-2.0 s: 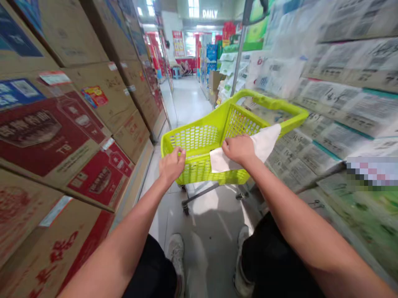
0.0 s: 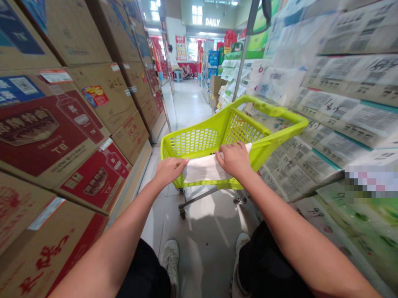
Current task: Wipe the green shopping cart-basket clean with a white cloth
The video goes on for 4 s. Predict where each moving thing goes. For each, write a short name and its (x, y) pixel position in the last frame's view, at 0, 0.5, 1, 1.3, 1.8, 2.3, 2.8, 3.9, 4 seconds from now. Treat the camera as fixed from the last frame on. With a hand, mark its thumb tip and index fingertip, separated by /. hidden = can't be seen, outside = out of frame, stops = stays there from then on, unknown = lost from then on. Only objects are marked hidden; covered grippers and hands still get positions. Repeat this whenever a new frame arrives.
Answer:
white cloth: (216, 165) (219, 165) (242, 157) (217, 166) (217, 165) (249, 149) (232, 155) (206, 163) (215, 160)
left hand: (188, 160)/(184, 171) (187, 159)/(188, 155) (188, 157)/(183, 167) (190, 160)/(186, 167) (193, 161)/(188, 166) (185, 160)/(181, 166) (181, 158)/(176, 168) (183, 158)/(182, 164) (182, 159)/(181, 165)
right hand: (215, 152)/(220, 153) (204, 150)/(208, 151) (221, 152)/(228, 154) (201, 160)/(204, 164) (200, 164)/(204, 163) (231, 143)/(234, 147) (220, 147)/(224, 152) (191, 164)/(196, 161) (206, 153)/(211, 155)

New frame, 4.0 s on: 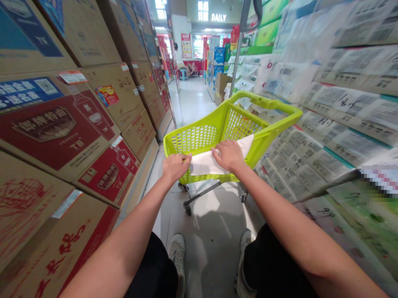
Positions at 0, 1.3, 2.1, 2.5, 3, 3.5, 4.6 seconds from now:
white cloth: (221, 157) (231, 152) (245, 146) (219, 157) (217, 158) (220, 156) (239, 150)
left hand: (190, 155)/(187, 162) (184, 155)/(182, 163) (181, 155)/(179, 164) (194, 161)/(194, 153) (190, 154)/(191, 153) (167, 158)/(160, 143) (177, 154)/(173, 146)
right hand: (213, 150)/(218, 152) (221, 148)/(224, 146) (234, 140)/(237, 145) (214, 155)/(207, 153) (214, 145)/(215, 146) (209, 146)/(218, 151) (222, 144)/(227, 144)

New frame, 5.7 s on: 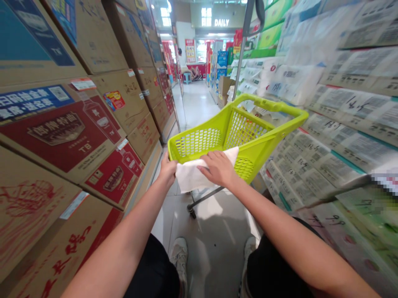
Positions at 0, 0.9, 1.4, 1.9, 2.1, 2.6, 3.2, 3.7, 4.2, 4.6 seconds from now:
green shopping cart: (230, 142) (231, 140) (232, 140) (230, 141) (231, 141) (231, 141) (224, 144) (214, 148) (203, 147) (195, 147)
white cloth: (206, 170) (230, 160) (210, 167) (237, 156) (216, 166) (221, 162) (268, 140) (255, 154) (224, 177) (217, 168)
left hand: (182, 161)/(177, 150) (184, 161)/(180, 150) (188, 161)/(182, 151) (180, 160)/(178, 151) (180, 162)/(179, 152) (180, 160)/(179, 150) (162, 155)/(157, 141) (191, 159)/(192, 158) (190, 156)/(192, 147) (169, 144)/(177, 140)
right hand: (198, 167)/(202, 161) (223, 150)/(228, 152) (198, 168)/(203, 163) (223, 153)/(226, 155) (206, 163)/(212, 161) (210, 160)/(214, 155) (262, 137)/(263, 132) (248, 151)/(248, 144) (233, 171)/(219, 156) (230, 148)/(221, 145)

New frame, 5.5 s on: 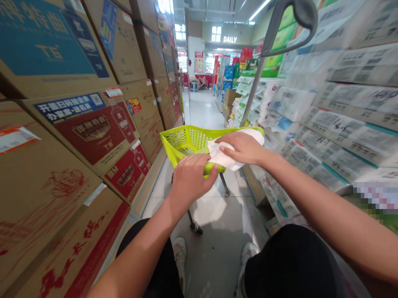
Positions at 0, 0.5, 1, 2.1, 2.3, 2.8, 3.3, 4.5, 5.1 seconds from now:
green shopping cart: (205, 153) (204, 156) (206, 157) (216, 154) (216, 157) (220, 161) (215, 158) (211, 157) (215, 158)
white cloth: (234, 148) (239, 147) (251, 147) (225, 160) (221, 162) (233, 169) (256, 169) (239, 170) (260, 174)
left hand: (217, 167)/(213, 162) (188, 158)/(185, 168) (166, 151)/(174, 154) (201, 152)/(196, 159) (187, 151)/(183, 159) (179, 148)/(178, 156) (181, 149)/(178, 141) (203, 161)/(196, 153) (207, 164)/(200, 155)
right hand: (221, 147)/(217, 144) (242, 151)/(236, 137) (252, 156)/(247, 146) unknown

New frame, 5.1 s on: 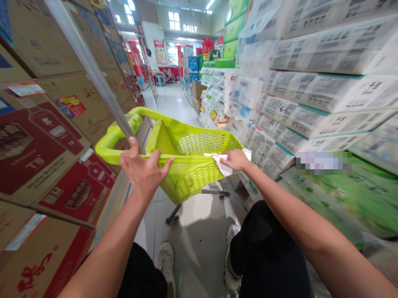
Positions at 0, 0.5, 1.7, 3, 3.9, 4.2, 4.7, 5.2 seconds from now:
green shopping cart: (182, 154) (186, 151) (184, 152) (181, 152) (174, 154) (175, 154) (167, 156) (172, 152)
white cloth: (228, 161) (205, 163) (205, 162) (191, 166) (217, 163) (213, 165) (221, 167) (185, 168)
left hand: (172, 162)/(161, 154) (179, 159)/(170, 151) (183, 159)/(174, 152) (175, 158)/(167, 152) (156, 157)/(152, 153) (161, 158)/(156, 154) (148, 155)/(142, 154) (161, 151)/(151, 149)
right hand: (219, 159)/(224, 158) (201, 156)/(195, 151) (196, 147)/(200, 154) (179, 153)/(185, 159) (210, 151)/(215, 156) (204, 152)/(207, 155) (218, 159)/(222, 162) (176, 162)/(182, 159)

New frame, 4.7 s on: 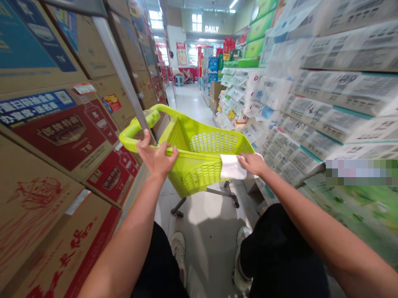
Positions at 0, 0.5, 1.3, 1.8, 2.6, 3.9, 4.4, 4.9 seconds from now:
green shopping cart: (190, 151) (195, 147) (205, 142) (209, 143) (210, 142) (208, 144) stops
white cloth: (239, 166) (205, 164) (226, 181) (207, 180) (223, 180) (223, 178) (220, 178) (215, 186)
left hand: (175, 148)/(170, 147) (186, 145)/(178, 143) (212, 154)/(201, 142) (199, 156)/(192, 147) (197, 161)/(192, 156) (193, 162)/(189, 155) (189, 162)/(186, 154) (197, 165)/(190, 157)
right hand: (236, 158)/(240, 162) (199, 157)/(203, 155) (218, 178)/(222, 175) (227, 173)/(226, 172) (203, 181)/(206, 179) (217, 182)/(222, 179) (210, 180)/(216, 178) (203, 183)/(208, 180)

